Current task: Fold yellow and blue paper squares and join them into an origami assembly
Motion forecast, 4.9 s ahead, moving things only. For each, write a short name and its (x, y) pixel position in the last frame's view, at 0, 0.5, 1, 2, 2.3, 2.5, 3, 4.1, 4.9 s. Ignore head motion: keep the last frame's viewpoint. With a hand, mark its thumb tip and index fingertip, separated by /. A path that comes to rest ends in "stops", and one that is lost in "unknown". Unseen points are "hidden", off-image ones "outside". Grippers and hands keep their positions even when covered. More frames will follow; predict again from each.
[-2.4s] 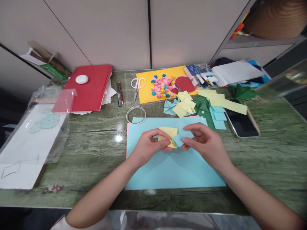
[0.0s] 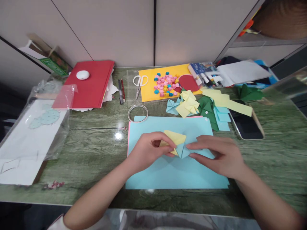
blue folded paper unit: (185, 150) (184, 150) (184, 149) (184, 152) (184, 152) (183, 152) (182, 153) (185, 143) (189, 140)
left hand: (176, 149)/(176, 149) (177, 148)/(174, 146) (176, 149)/(174, 147) (179, 154)/(171, 151) (180, 154)/(170, 150) (180, 155)/(170, 150) (178, 154)/(170, 152) (177, 149)/(173, 132) (178, 147)/(173, 140)
right hand: (192, 153)/(187, 149) (191, 153)/(186, 148) (190, 152)/(186, 147) (189, 155)/(184, 150) (189, 155)/(183, 150) (188, 155)/(183, 150) (189, 154)/(184, 152) (178, 146)/(184, 150) (179, 146)/(181, 143)

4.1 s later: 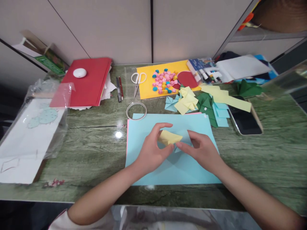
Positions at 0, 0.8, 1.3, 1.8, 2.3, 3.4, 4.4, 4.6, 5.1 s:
blue folded paper unit: (184, 139) (187, 136) (187, 134) (187, 136) (186, 136) (186, 135) (180, 131) (179, 131) (181, 131)
left hand: (175, 145)/(171, 128) (176, 143)/(172, 136) (174, 141)/(170, 135) (176, 143)/(171, 137) (177, 145)/(172, 139) (177, 145)/(171, 139) (175, 142)/(169, 132) (179, 146)/(170, 137) (176, 143)/(169, 137)
right hand: (177, 142)/(182, 146) (177, 142)/(180, 140) (177, 141)/(177, 129) (178, 144)/(177, 132) (178, 141)/(180, 132) (178, 142)/(179, 139) (184, 137)/(183, 124) (183, 138)/(183, 125) (180, 142)/(181, 124)

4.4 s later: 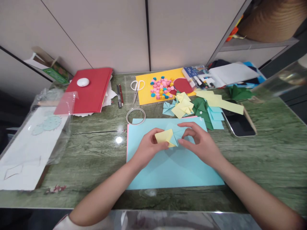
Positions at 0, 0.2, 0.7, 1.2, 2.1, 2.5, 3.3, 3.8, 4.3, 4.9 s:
blue folded paper unit: (177, 134) (175, 134) (178, 134) (178, 135) (174, 135) (173, 134) (175, 137) (175, 140) (173, 140) (178, 136)
left hand: (172, 144)/(166, 136) (175, 148)/(167, 140) (172, 145)/(167, 140) (175, 147)/(166, 142) (175, 146)/(165, 144) (174, 143)/(166, 141) (172, 141)/(169, 138) (170, 139)/(169, 136) (170, 140)/(167, 134) (171, 142)/(164, 124)
right hand: (180, 140)/(179, 127) (179, 141)/(178, 128) (176, 144)/(177, 128) (177, 143)/(176, 127) (174, 148)/(173, 125) (177, 140)/(176, 126) (178, 139)/(175, 130) (177, 142)/(177, 141) (176, 143)/(176, 142) (179, 139)/(178, 135)

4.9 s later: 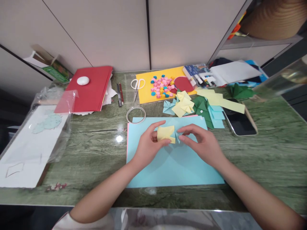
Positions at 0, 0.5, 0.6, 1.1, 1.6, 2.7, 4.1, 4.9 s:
blue folded paper unit: (178, 135) (184, 137) (183, 136) (183, 136) (182, 135) (180, 132) (180, 141) (180, 141)
thin roll of tape: (136, 115) (136, 115) (136, 115) (136, 115) (136, 115) (136, 115) (136, 115) (168, 130)
left hand: (171, 141)/(165, 123) (174, 144)/(169, 131) (174, 144)/(168, 136) (175, 143)/(170, 136) (173, 142)/(170, 134) (175, 143)/(170, 137) (155, 136)/(160, 122) (171, 146)/(172, 142)
right hand: (180, 138)/(178, 133) (181, 139)/(180, 125) (180, 139)/(180, 137) (179, 136)/(179, 139) (178, 136)/(175, 136) (174, 139)/(175, 140) (190, 123)/(185, 120) (183, 149)/(178, 133)

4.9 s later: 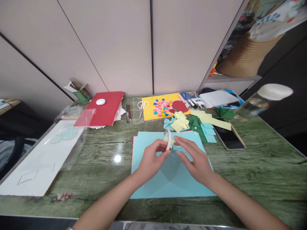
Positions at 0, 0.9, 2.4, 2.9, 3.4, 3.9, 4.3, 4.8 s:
thin roll of tape: (168, 140) (164, 143) (158, 141) (158, 143) (159, 143) (161, 145) (162, 144) (139, 128)
left hand: (171, 151)/(172, 148) (172, 156)/(174, 151) (166, 152)/(168, 148) (167, 153)/(167, 152) (167, 155)/(167, 155) (169, 158)/(168, 160) (168, 158)/(169, 158) (145, 137)/(150, 130)
right hand: (180, 154)/(175, 140) (180, 150)/(176, 147) (175, 153)/(172, 145) (175, 152)/(173, 151) (176, 152)/(173, 151) (174, 156)/(175, 159) (184, 141)/(184, 141) (188, 132)/(190, 122)

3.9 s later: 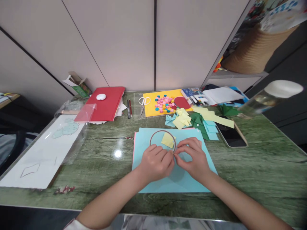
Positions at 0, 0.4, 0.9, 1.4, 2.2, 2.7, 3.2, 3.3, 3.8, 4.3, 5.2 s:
yellow folded paper unit: (168, 140) (168, 140) (168, 140) (173, 140) (164, 137) (163, 139) (163, 139) (162, 139) (160, 137) stops
thin roll of tape: (163, 141) (164, 140) (140, 124) stops
yellow folded paper unit: hidden hidden (185, 120) (185, 120) (172, 141) (169, 138) stops
left hand: (171, 155)/(170, 157) (170, 155)/(171, 155) (146, 133)/(151, 126) (166, 147)/(172, 142) (170, 142)/(169, 136) (173, 146)/(171, 140) (172, 145)/(174, 142) (171, 145)/(173, 143) (169, 142)/(171, 143) stops
right hand: (176, 153)/(177, 156) (187, 138)/(186, 138) (190, 129)/(193, 119) (188, 127)/(190, 116) (178, 146)/(173, 139) (177, 148)/(184, 132) (177, 150)/(183, 130) (176, 149)/(182, 129) (175, 148)/(174, 149) (175, 147)/(171, 149) (175, 148)/(170, 147)

